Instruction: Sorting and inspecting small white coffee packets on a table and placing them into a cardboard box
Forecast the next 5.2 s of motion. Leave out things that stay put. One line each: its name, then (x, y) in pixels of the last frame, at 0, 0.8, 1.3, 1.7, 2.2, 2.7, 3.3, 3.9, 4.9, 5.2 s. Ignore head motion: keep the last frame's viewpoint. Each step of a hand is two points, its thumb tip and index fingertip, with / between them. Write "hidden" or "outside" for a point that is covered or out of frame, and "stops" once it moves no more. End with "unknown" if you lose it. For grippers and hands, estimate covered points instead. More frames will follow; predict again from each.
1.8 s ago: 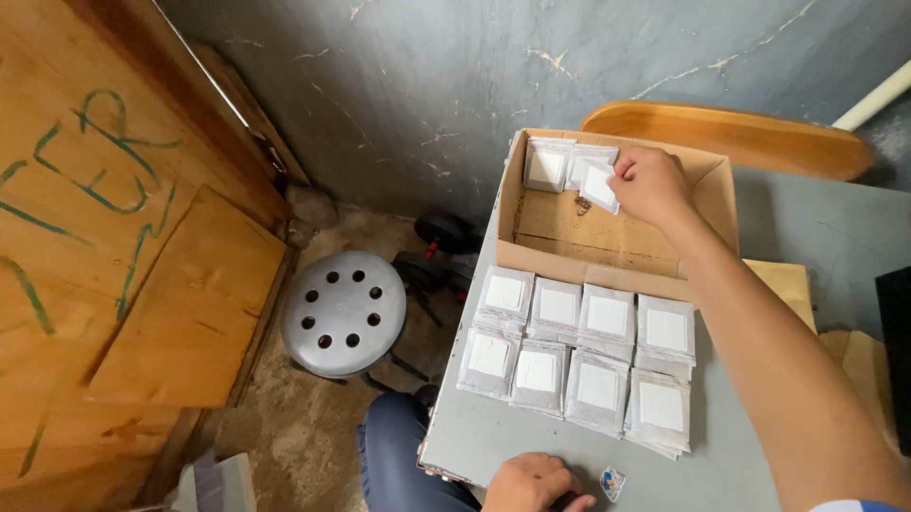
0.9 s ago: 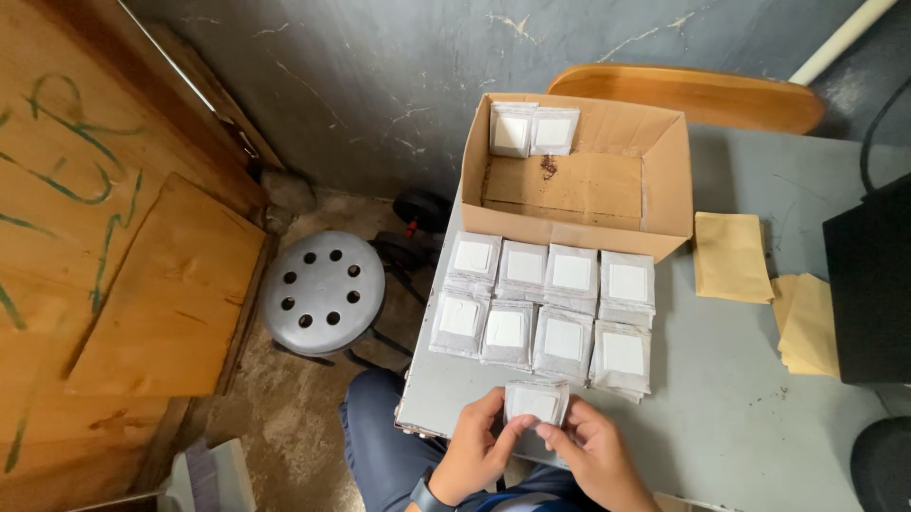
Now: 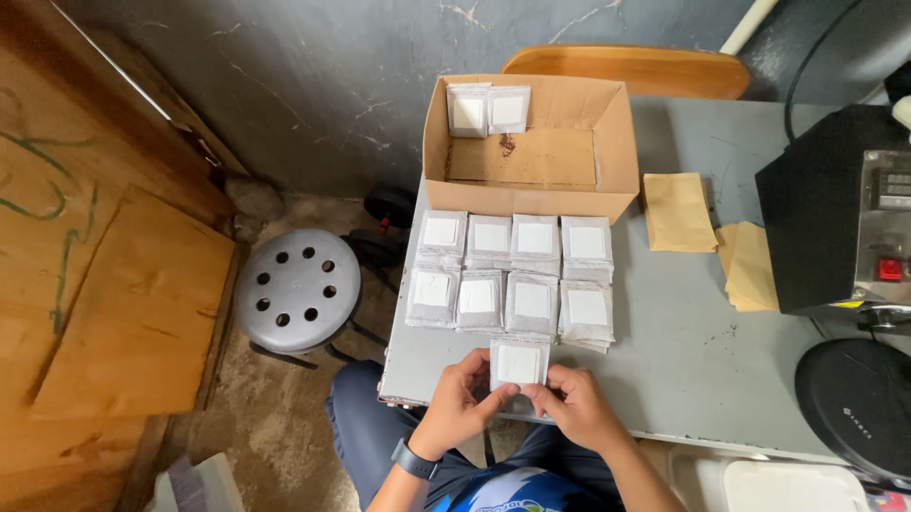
white coffee packet bundle: (518, 364) (523, 386) (521, 394) (514, 397) (506, 396) (504, 403) (508, 384) (517, 377) (536, 364) (538, 362)
left hand: (516, 387)/(510, 368) (509, 370)/(490, 395) (504, 362)/(495, 381) (515, 368)/(508, 376) (521, 368)/(511, 378) (527, 374)/(510, 384) (530, 383)/(514, 377) (519, 385)/(503, 388) (521, 372)/(506, 378) (508, 358)/(500, 370)
right hand: (526, 387)/(532, 402) (524, 401)/(543, 417) (522, 399)/(545, 416) (515, 400)/(547, 410) (511, 397)/(539, 406) (506, 401)/(527, 405) (521, 382)/(547, 395) (523, 388)/(526, 385) (536, 375)/(532, 361) (525, 383)/(523, 374)

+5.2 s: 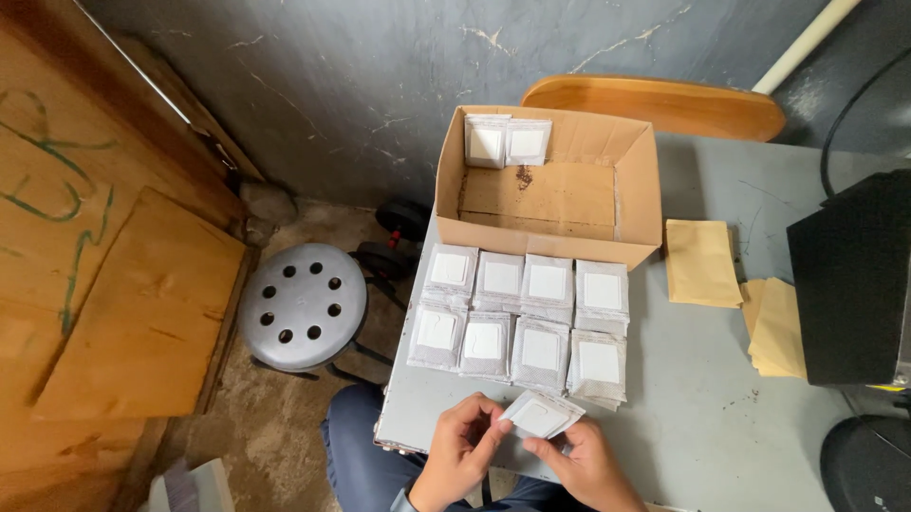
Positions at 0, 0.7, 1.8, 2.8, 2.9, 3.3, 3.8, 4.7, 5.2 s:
white coffee packet bundle: (541, 415) (525, 410) (528, 422) (440, 337) (442, 336) (451, 332) stops
white coffee packet bundle: (485, 144) (485, 144) (485, 144) (485, 144) (485, 144) (485, 144) (488, 138) (528, 154) (530, 273)
left hand: (509, 420)/(500, 431) (520, 434)/(513, 437) (525, 452)/(505, 461) (436, 365)/(443, 334) (442, 363)/(446, 336) (480, 368)/(463, 320) (491, 155)/(502, 151) (513, 132)/(516, 138) (516, 252)/(513, 260)
right hand: (526, 440)/(524, 428) (528, 439)/(525, 447) (530, 444)/(525, 438) (525, 450)/(538, 463) (526, 449)/(538, 462) (524, 444)/(540, 457) (519, 437)/(534, 446) (514, 440)/(529, 445) (523, 438)/(527, 419)

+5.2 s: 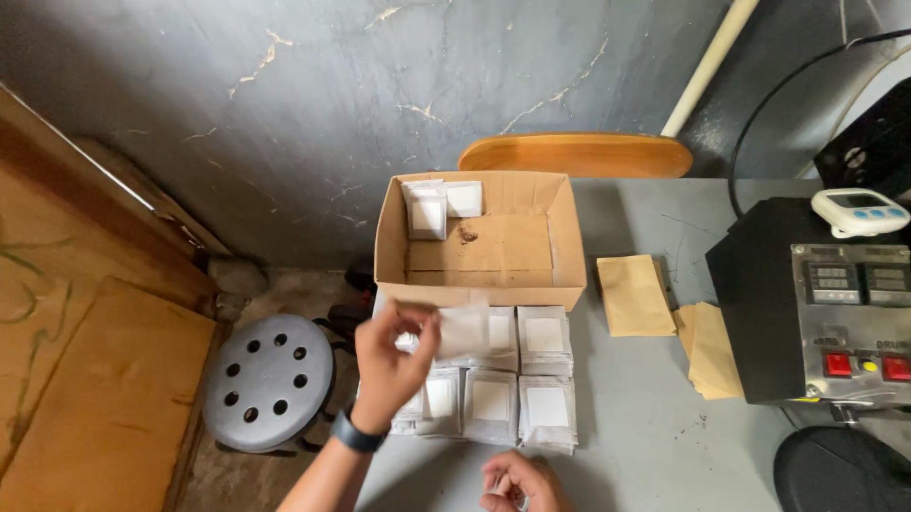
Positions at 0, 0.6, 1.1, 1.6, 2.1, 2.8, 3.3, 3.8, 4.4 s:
white coffee packet bundle: (461, 330) (474, 467) (479, 476) (488, 473) (498, 474) (497, 487) (482, 476) (489, 473) (475, 480)
left hand: (434, 316)/(434, 324) (473, 491)/(468, 489) (470, 504)/(470, 503) (470, 495)/(454, 507) (468, 495)/(453, 500) (462, 491)/(452, 500) (458, 487)/(451, 494) (471, 492)/(443, 504) (472, 495)/(472, 494)
right hand: (479, 498)/(484, 476) (486, 494)/(494, 511) (489, 496)/(479, 487) (495, 496)/(486, 487) (504, 497)/(501, 478) (496, 497)/(490, 495) (500, 494)/(492, 480) (495, 489)/(488, 471) (494, 486)/(482, 482)

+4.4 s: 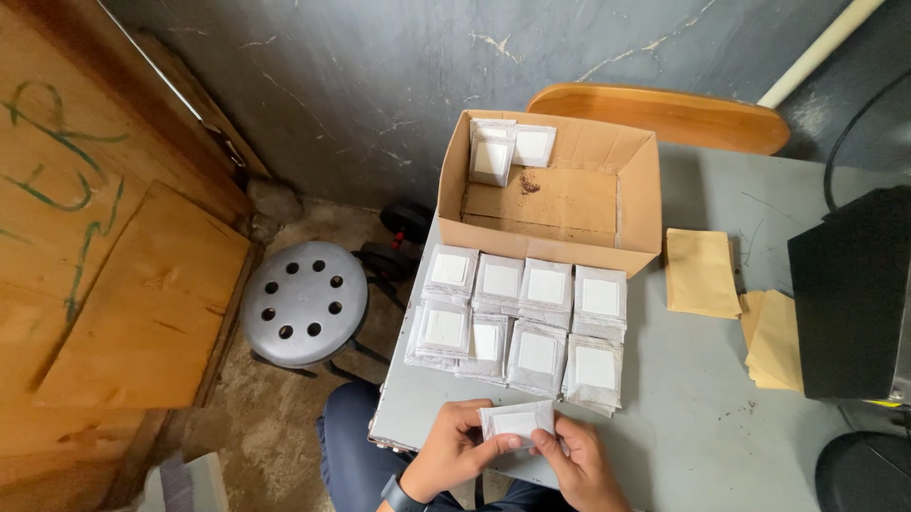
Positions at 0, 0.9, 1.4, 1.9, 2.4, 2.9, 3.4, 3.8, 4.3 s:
white coffee packet bundle: (517, 424) (512, 439) (519, 437) (517, 429) (506, 446) (507, 447) (504, 440) (513, 432) (514, 432)
left hand: (521, 436)/(519, 436) (514, 427)/(502, 428) (517, 427)/(494, 446) (514, 426)/(501, 442) (516, 425)/(495, 446) (510, 420)/(494, 443) (501, 413)/(505, 427) (514, 436)/(515, 422) (482, 356)/(458, 338)
right hand: (536, 432)/(521, 428) (537, 432)/(551, 455) (539, 430)/(542, 448) (548, 424)/(542, 445) (528, 441)/(535, 454) (526, 438)/(539, 457) (516, 446)/(529, 459) (531, 435)/(529, 442) (531, 435)/(530, 444)

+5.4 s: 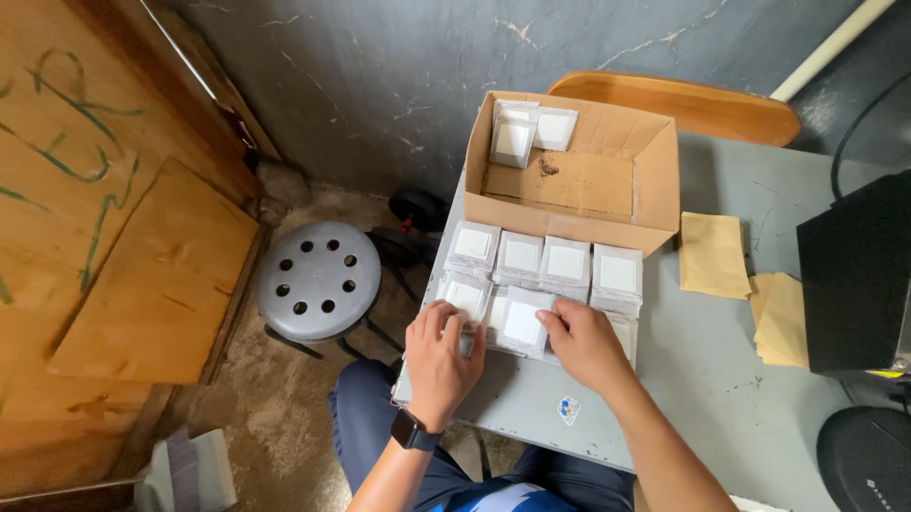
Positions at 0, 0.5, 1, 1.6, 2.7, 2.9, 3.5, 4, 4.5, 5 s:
white coffee packet bundle: (524, 321) (510, 308) (510, 308) (510, 308) hidden hidden hidden hidden hidden hidden
white coffee packet bundle: (511, 139) (511, 139) (511, 139) (531, 119) (615, 278) (607, 281) (606, 280) (605, 286) (613, 285) (610, 279)
left hand: (479, 326)/(465, 327) (486, 330)/(468, 315) (503, 344)/(480, 318) (500, 342)/(477, 318) (601, 276)/(597, 241) (593, 282)/(589, 248) (600, 289)/(585, 290) (596, 301)/(575, 299) (596, 298)/(597, 288) (592, 291)/(591, 279)
right hand: (546, 315)/(557, 336) (533, 262)/(554, 282) (526, 145)/(538, 153) (536, 122)/(546, 127) (619, 299)/(630, 270) (610, 302)/(613, 304) (614, 301)/(612, 302) (607, 306)/(609, 295) (609, 307)/(613, 289) (613, 306)/(618, 291)

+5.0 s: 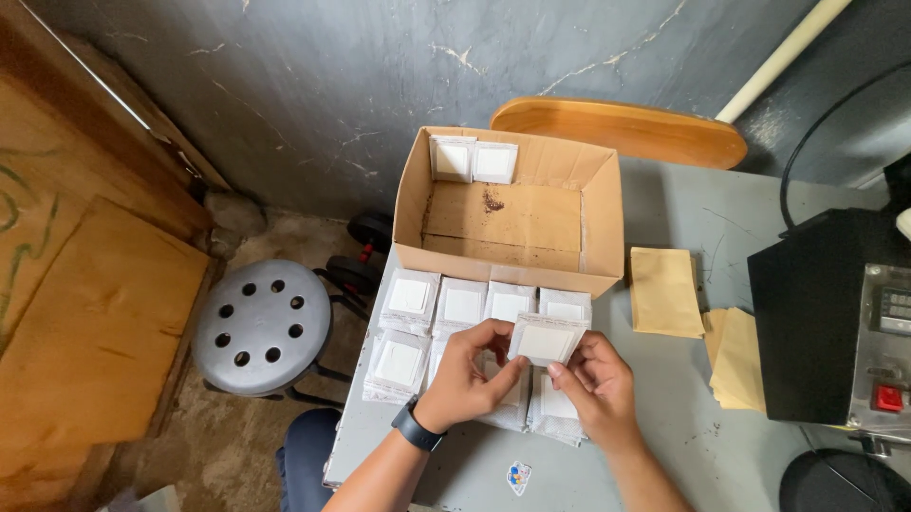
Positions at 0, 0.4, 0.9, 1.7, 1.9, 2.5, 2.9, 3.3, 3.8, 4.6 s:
left hand: (523, 359)/(522, 345) (520, 358)/(518, 345) (519, 362)/(524, 344) (525, 366)/(526, 350) (526, 370)/(523, 351) (525, 364)/(521, 353) (528, 369)/(525, 356) (532, 371)/(532, 355) (532, 373)/(527, 364) (526, 362)/(521, 355)

